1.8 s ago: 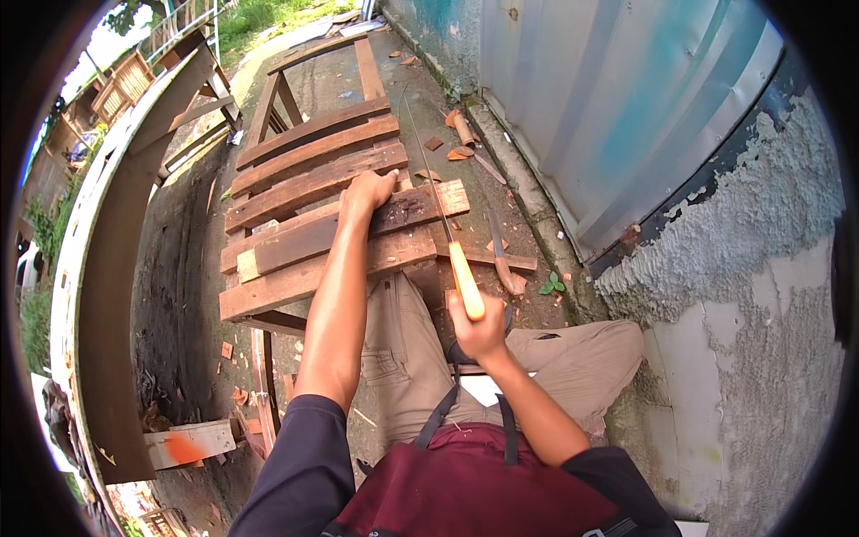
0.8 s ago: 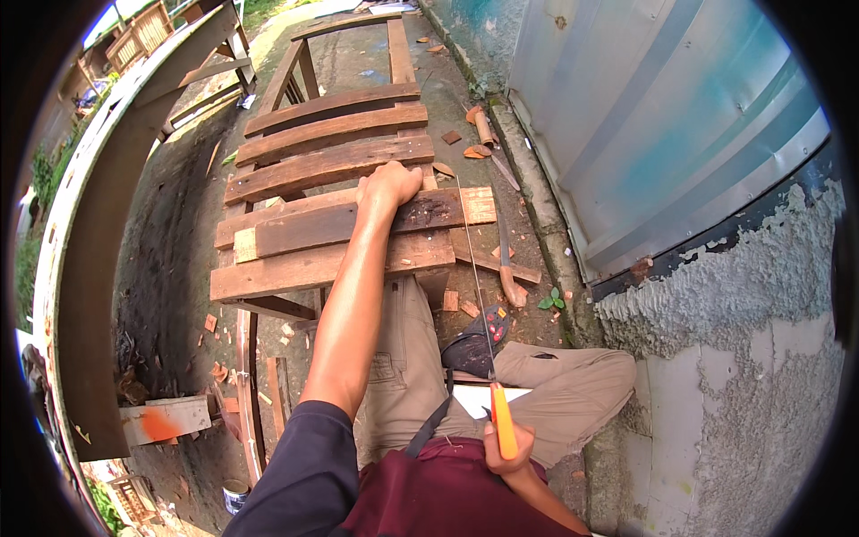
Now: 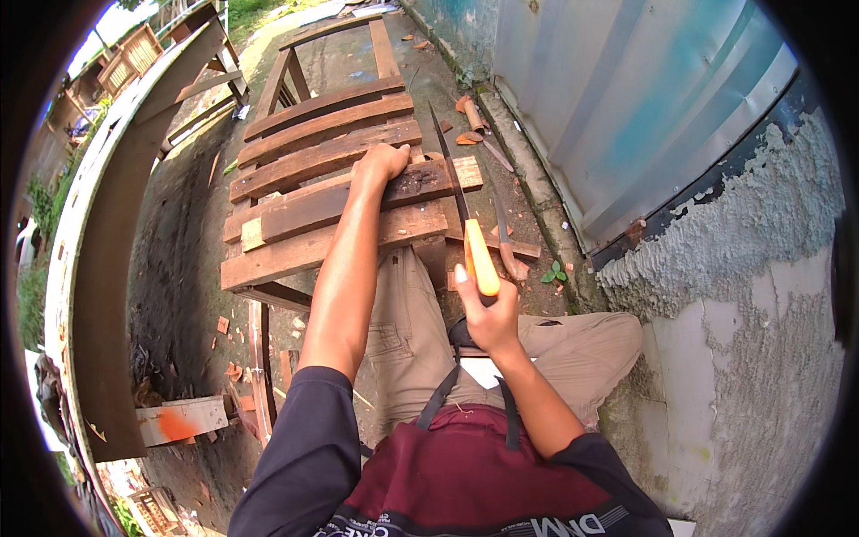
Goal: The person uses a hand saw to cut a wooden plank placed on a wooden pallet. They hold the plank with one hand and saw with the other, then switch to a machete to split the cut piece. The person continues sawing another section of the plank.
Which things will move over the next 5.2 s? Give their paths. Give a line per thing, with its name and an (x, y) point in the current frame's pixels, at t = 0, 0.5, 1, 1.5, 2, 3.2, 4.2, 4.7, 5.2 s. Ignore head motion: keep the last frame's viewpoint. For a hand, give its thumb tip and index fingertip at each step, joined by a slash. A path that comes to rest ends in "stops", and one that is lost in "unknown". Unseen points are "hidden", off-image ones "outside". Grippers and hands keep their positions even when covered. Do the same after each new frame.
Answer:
hand saw with yellow-orange handle: (462, 208) (471, 201) (480, 235) (482, 286) (483, 304) (484, 303) (471, 250) (464, 205) (455, 166)
right hand: (463, 281)/(466, 300) (476, 274)/(481, 292) (487, 323)/(488, 339) (487, 369)/(493, 378) (487, 384)/(491, 390) (485, 386)/(491, 397) (473, 336)/(479, 345) (473, 282)/(477, 299) (458, 243)/(464, 257)

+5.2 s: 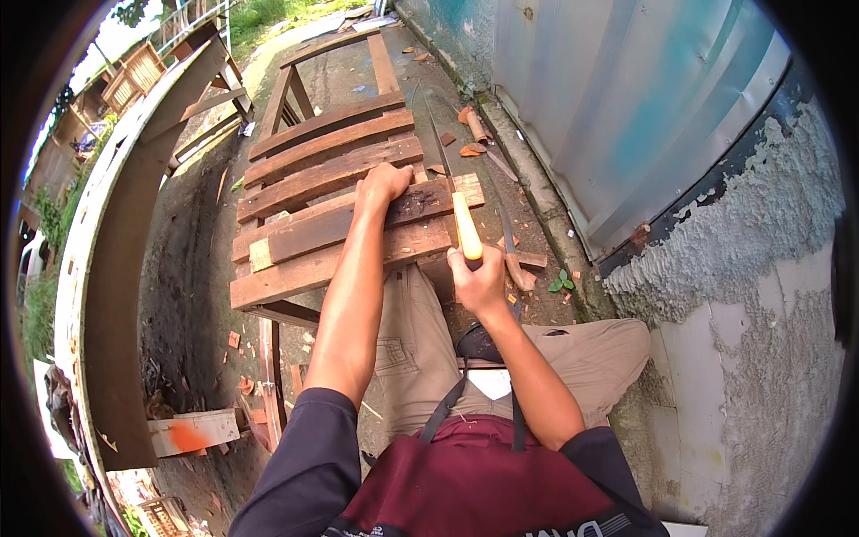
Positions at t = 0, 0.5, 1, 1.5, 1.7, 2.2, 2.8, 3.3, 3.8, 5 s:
hand saw with yellow-orange handle: (451, 183) (454, 204) (477, 275) (489, 317) (460, 195) (466, 223) (458, 212) (459, 213) (469, 296) (471, 254)
right hand: (457, 260)/(465, 273) (466, 284)/(473, 296) (485, 362)/(490, 372) (486, 399)/(489, 401) (465, 286)/(470, 301) (465, 305)/(471, 318) (462, 281)/(465, 295) (462, 283)/(468, 301) (480, 382)/(483, 385) (473, 341)/(479, 349)

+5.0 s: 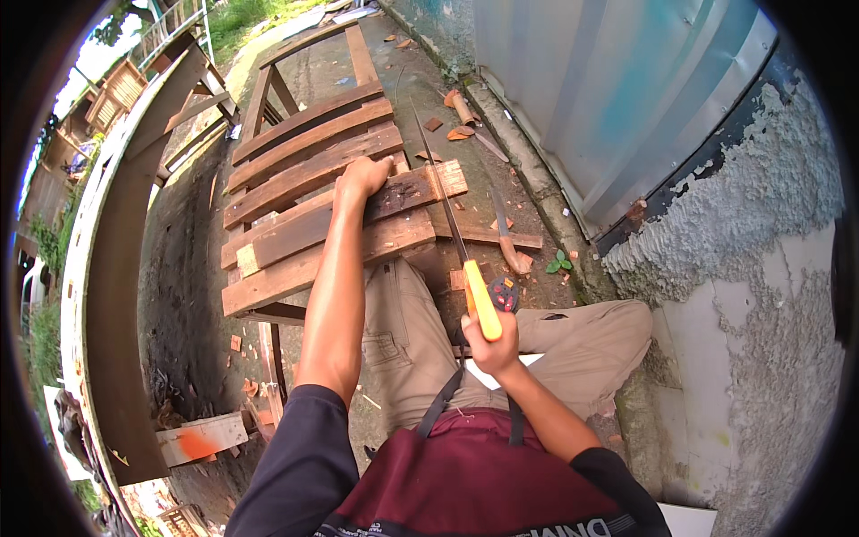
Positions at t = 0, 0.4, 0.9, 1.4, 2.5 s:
hand saw with yellow-orange handle: (456, 236) (470, 302) (464, 275) (461, 243) (443, 205)
right hand: (463, 326)/(470, 334) (479, 382)/(486, 388) (473, 356)/(480, 363) (470, 336)/(481, 347) (448, 291)/(456, 299)

